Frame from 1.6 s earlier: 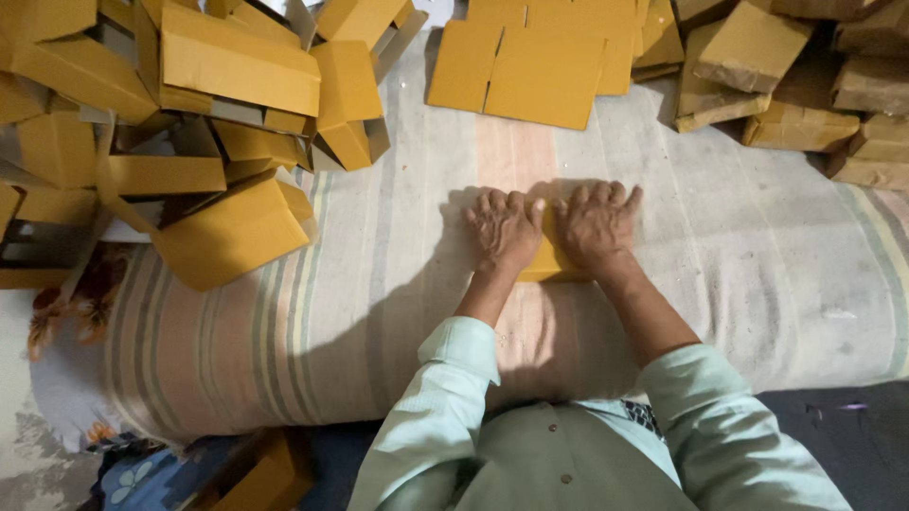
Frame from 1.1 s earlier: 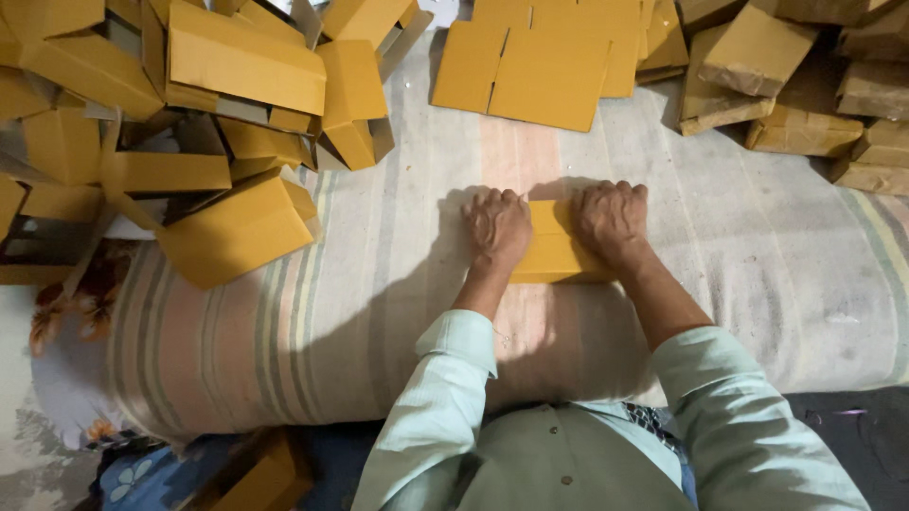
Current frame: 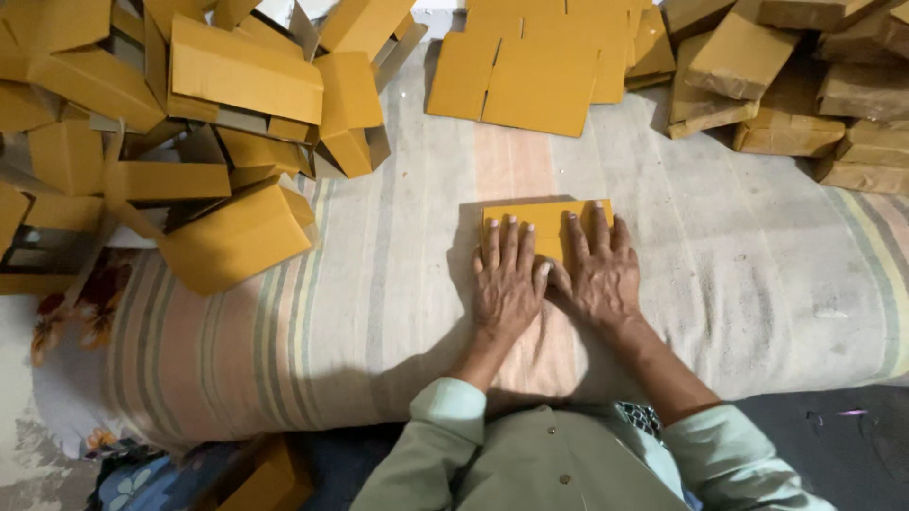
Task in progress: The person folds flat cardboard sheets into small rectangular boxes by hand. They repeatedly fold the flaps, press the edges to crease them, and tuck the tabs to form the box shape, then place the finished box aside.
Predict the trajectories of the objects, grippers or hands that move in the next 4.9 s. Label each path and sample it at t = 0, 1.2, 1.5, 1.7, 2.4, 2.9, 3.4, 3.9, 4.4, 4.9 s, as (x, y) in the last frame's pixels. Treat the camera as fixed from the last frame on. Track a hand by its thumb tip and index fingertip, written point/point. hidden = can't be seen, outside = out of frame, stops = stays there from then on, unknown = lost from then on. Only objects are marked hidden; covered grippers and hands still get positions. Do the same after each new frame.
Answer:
left hand: (547, 263)/(527, 225) (527, 227)/(505, 206) (523, 223)/(505, 200) (528, 224)/(507, 204) (536, 228)/(506, 207) (521, 223)/(506, 201) (524, 219)/(504, 203) (524, 219)/(503, 205) (516, 227)/(503, 198) (531, 226)/(503, 207)
right hand: (550, 269)/(575, 215) (545, 235)/(597, 203) (579, 217)/(596, 197) (571, 225)/(593, 197) (563, 224)/(596, 201) (581, 217)/(593, 192) (560, 224)/(594, 197) (577, 224)/(596, 201) (583, 212)/(593, 194) (557, 227)/(594, 205)

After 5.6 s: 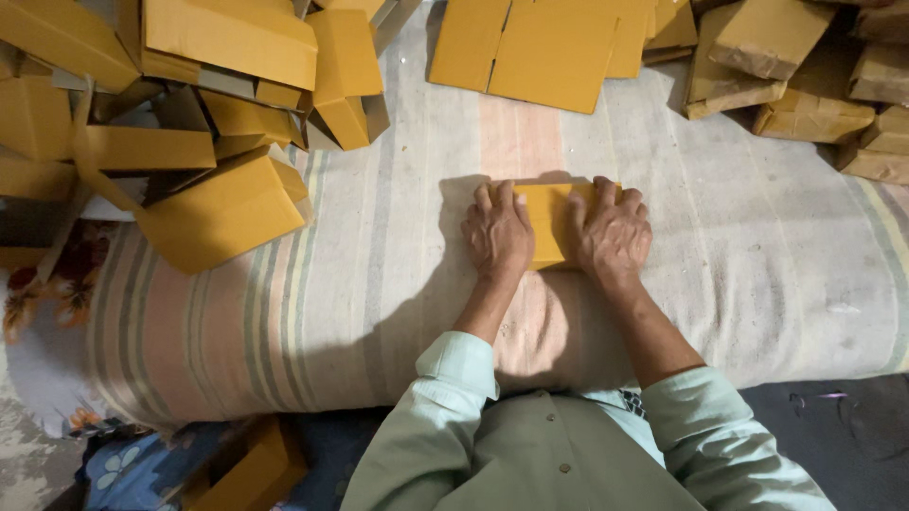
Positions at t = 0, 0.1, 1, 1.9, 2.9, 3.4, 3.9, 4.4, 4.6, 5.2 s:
left hand: (525, 197)/(509, 183) (538, 208)/(506, 190) (524, 196)/(507, 179) (539, 207)/(504, 188) (547, 213)/(489, 183) (481, 212)/(481, 188) (439, 202)/(467, 182) (485, 227)/(486, 218) (485, 239)/(488, 225) (508, 247)/(501, 230)
right hand: (577, 198)/(602, 180) (560, 210)/(602, 185) (590, 193)/(604, 178) (562, 206)/(604, 185) (576, 209)/(630, 175) (594, 232)/(615, 205) (601, 227)/(609, 207) (306, 406)/(264, 338) (351, 384)/(309, 344) (565, 98)/(615, 88)

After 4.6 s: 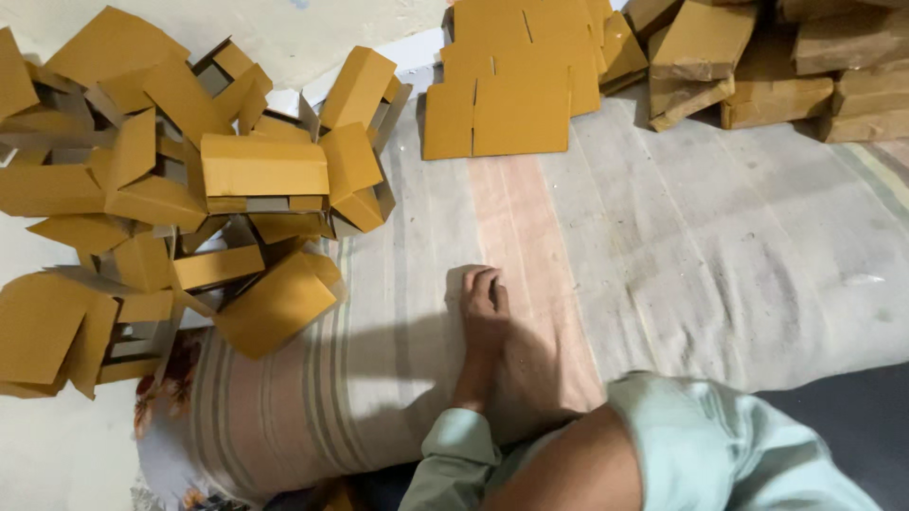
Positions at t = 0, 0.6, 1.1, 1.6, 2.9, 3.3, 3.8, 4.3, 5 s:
yellow cardboard box blank: (497, 116) (502, 115) (526, 159) (566, 280) (550, 252) (553, 261) (551, 263) (554, 259) (559, 261)
left hand: (498, 281)/(497, 268) (520, 284)/(510, 270) (518, 276)/(489, 255) (429, 295)/(435, 268) (529, 323)/(457, 255) (512, 284)/(502, 266) (493, 277)/(488, 238) (482, 296)/(468, 251) (553, 246)/(526, 219)
right hand: (377, 430)/(339, 400) (546, 141)/(591, 119) (571, 174)/(574, 167) (656, 287)/(653, 240) (635, 244)/(615, 192) (601, 243)/(607, 234) (601, 241)/(612, 176) (488, 272)/(483, 231) (568, 230)/(575, 194)

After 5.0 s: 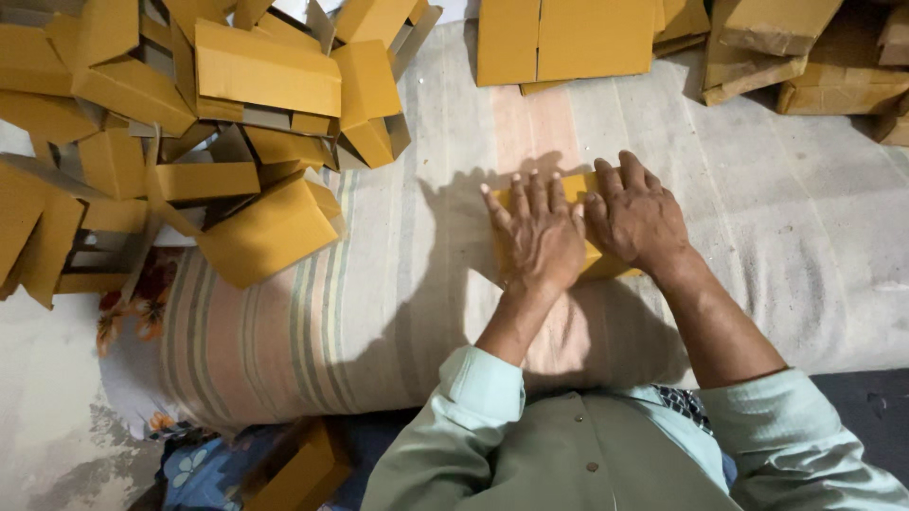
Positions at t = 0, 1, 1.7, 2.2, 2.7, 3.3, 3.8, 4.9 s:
left hand: (576, 213)/(550, 179) (543, 184)/(532, 182) (571, 183)/(563, 173) (522, 196)/(518, 185) (530, 189)/(522, 188) (521, 186)/(517, 188) (573, 254)/(552, 191) (539, 281)/(507, 211)
right hand: (593, 198)/(606, 161) (599, 202)/(605, 168) (604, 200)/(611, 165) (528, 188)/(538, 187) (580, 181)/(591, 178) (587, 164)/(600, 169) (583, 271)/(587, 179) (608, 264)/(619, 183)

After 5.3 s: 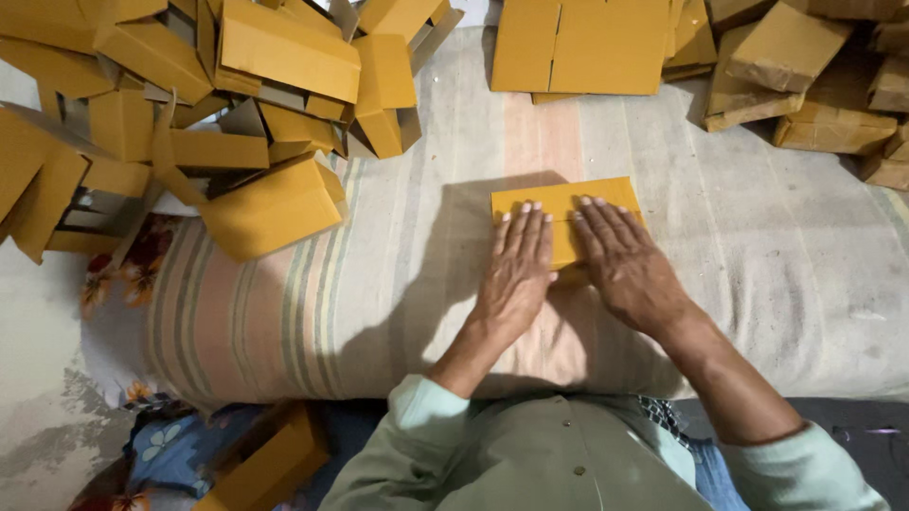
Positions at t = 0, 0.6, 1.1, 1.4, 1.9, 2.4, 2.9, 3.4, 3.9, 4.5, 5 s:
left hand: (549, 264)/(541, 212) (531, 219)/(526, 184) (531, 187)/(522, 191) (521, 188)/(516, 183) (522, 186)/(519, 187) (589, 283)/(575, 207) (614, 281)/(592, 204) (557, 264)/(560, 191) (553, 276)/(514, 211) (568, 226)/(552, 186) (540, 219)/(522, 182)
right hand: (588, 259)/(582, 209) (545, 205)/(541, 187) (583, 172)/(602, 194) (529, 193)/(543, 198) (605, 185)/(613, 176) (607, 218)/(618, 183) (617, 223)/(621, 187) (587, 285)/(605, 187) (592, 278)/(608, 197) (592, 246)/(612, 195) (571, 206)/(581, 167)

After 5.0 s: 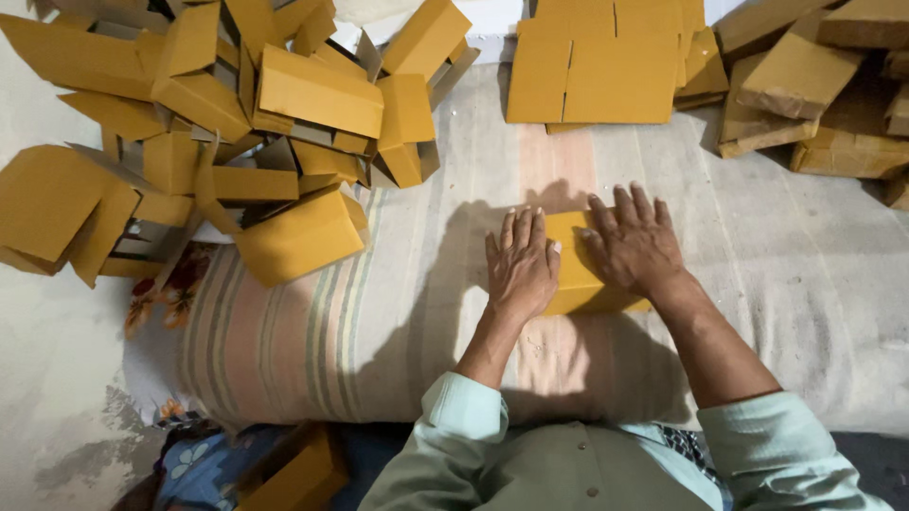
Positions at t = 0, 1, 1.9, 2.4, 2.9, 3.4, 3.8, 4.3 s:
left hand: (555, 245)/(537, 210) (538, 225)/(534, 215) (557, 224)/(554, 203) (593, 307)/(588, 238) (587, 309)/(569, 242) (559, 269)/(544, 235) (527, 244)/(494, 225) (523, 245)/(508, 220)
right hand: (586, 232)/(596, 194) (545, 223)/(545, 218) (579, 296)/(609, 220) (594, 314)/(601, 216) (590, 307)/(614, 221) (605, 262)/(620, 217) (624, 245)/(630, 211) (528, 255)/(533, 213)

